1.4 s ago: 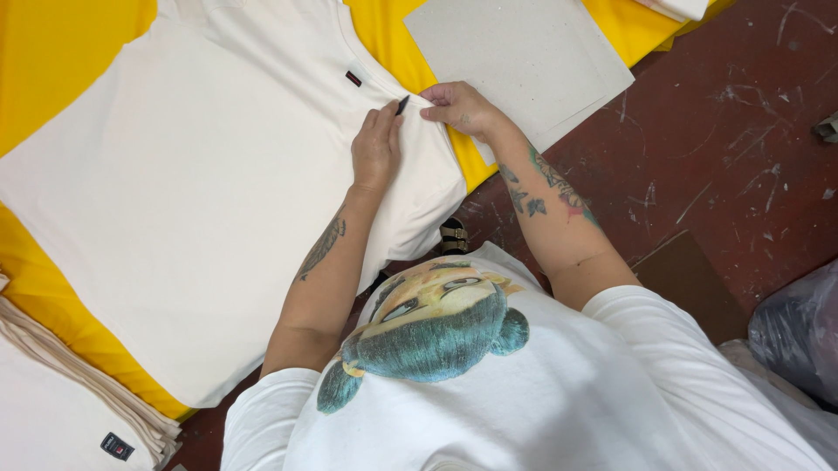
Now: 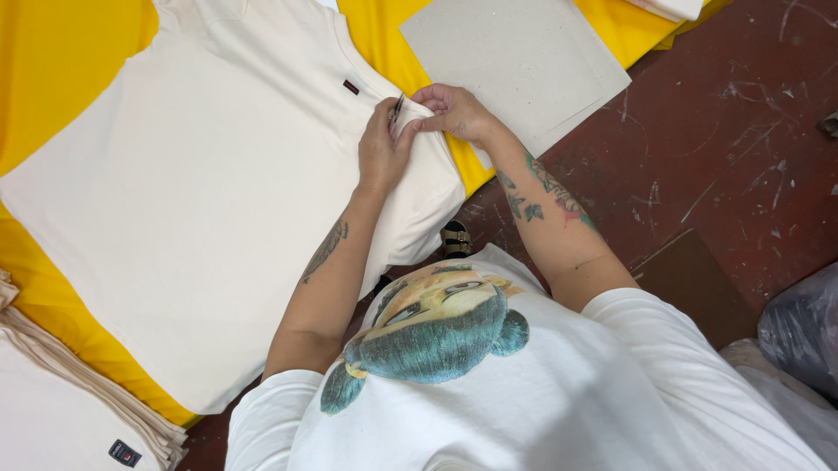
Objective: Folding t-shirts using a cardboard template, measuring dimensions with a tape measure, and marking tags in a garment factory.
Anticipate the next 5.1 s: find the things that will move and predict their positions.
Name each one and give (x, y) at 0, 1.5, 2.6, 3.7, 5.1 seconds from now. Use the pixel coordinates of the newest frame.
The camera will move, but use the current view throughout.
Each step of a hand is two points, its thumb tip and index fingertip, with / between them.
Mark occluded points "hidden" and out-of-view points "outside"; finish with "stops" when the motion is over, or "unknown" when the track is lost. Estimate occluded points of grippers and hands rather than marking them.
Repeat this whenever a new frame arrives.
pink-handled thread snips: (394, 113) (411, 137) stops
left hand: (417, 121)/(395, 100) (416, 148)/(408, 129) (415, 143)/(410, 125) (418, 136)/(407, 122) (417, 135)/(408, 121)

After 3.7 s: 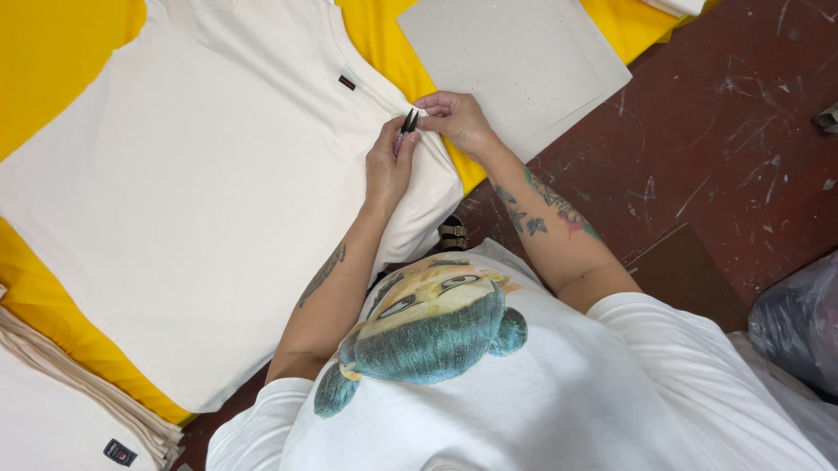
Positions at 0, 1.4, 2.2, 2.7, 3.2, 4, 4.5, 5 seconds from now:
pink-handled thread snips: (407, 124) (409, 126) (407, 126) (408, 123) (404, 124) (407, 122) (406, 120) (386, 107)
left hand: (416, 131)/(405, 116) (415, 130)/(406, 116) (413, 130)/(404, 116) (412, 127)/(406, 113) (411, 130)/(403, 114) (411, 125)/(404, 112) (400, 125)/(408, 118) (403, 114)/(389, 94)

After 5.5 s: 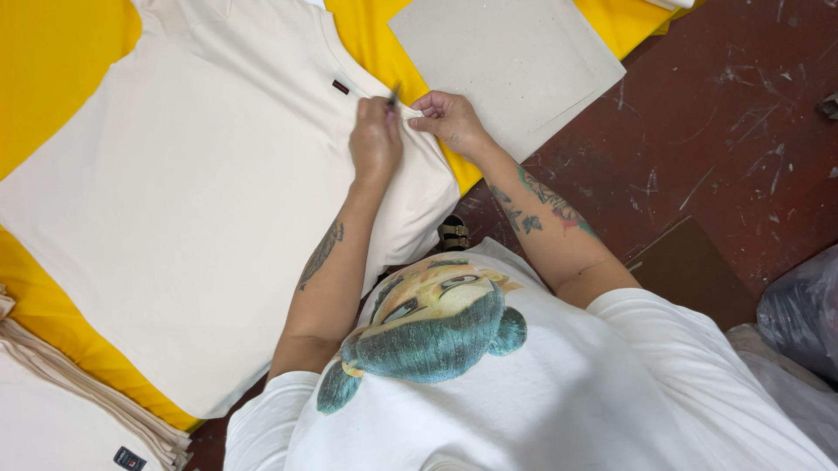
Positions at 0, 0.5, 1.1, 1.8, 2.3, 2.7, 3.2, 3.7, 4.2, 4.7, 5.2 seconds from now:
cream t-shirt: (216, 192) (217, 198) (207, 205) (232, 197) (214, 239) (204, 259) (246, 232) (151, 224) (183, 254) (146, 299) (112, 297)
pink-handled thread snips: (392, 102) (392, 109) (226, 167) (40, 233) (48, 279) (28, 297) hidden hidden hidden hidden (67, 266)
left hand: (392, 113)/(388, 106) (409, 118)/(402, 114) (272, 219)/(274, 206) (28, 252)/(16, 234) (45, 293)/(34, 278) (27, 306)/(15, 308) (41, 267)/(29, 272) (36, 324)/(1, 317) (192, 412)/(177, 412) (200, 427)/(202, 422) (193, 450)/(186, 439)
right hand: (409, 122)/(409, 110) (408, 122)/(411, 108) (317, 148)/(297, 111) (289, 53)/(285, 9) (233, 77)/(230, 34) (203, 44)/(206, 7) outside (214, 23)/(218, 10) (239, 259)/(222, 243) (139, 352)/(128, 337) (69, 307)/(48, 288)

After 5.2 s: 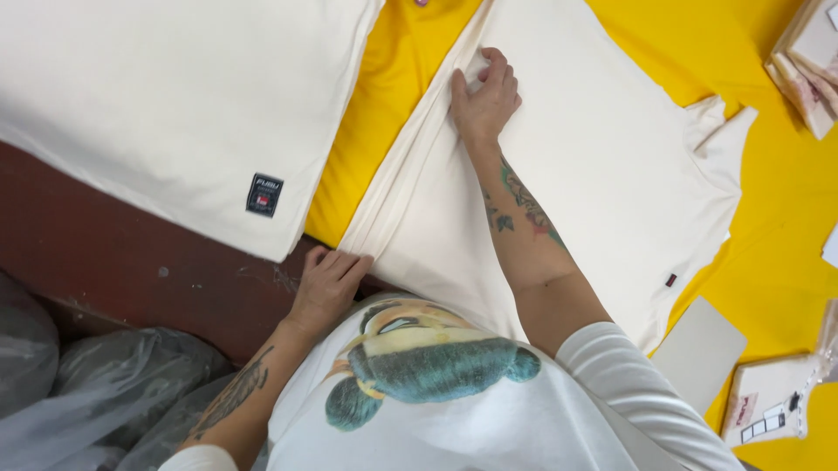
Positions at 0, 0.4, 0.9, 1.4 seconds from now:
cream t-shirt: (557, 183) (553, 170) (545, 164) (545, 160)
right hand: (459, 73)/(483, 53) (483, 15)/(490, 25) outside/(518, 9) outside/(539, 7)

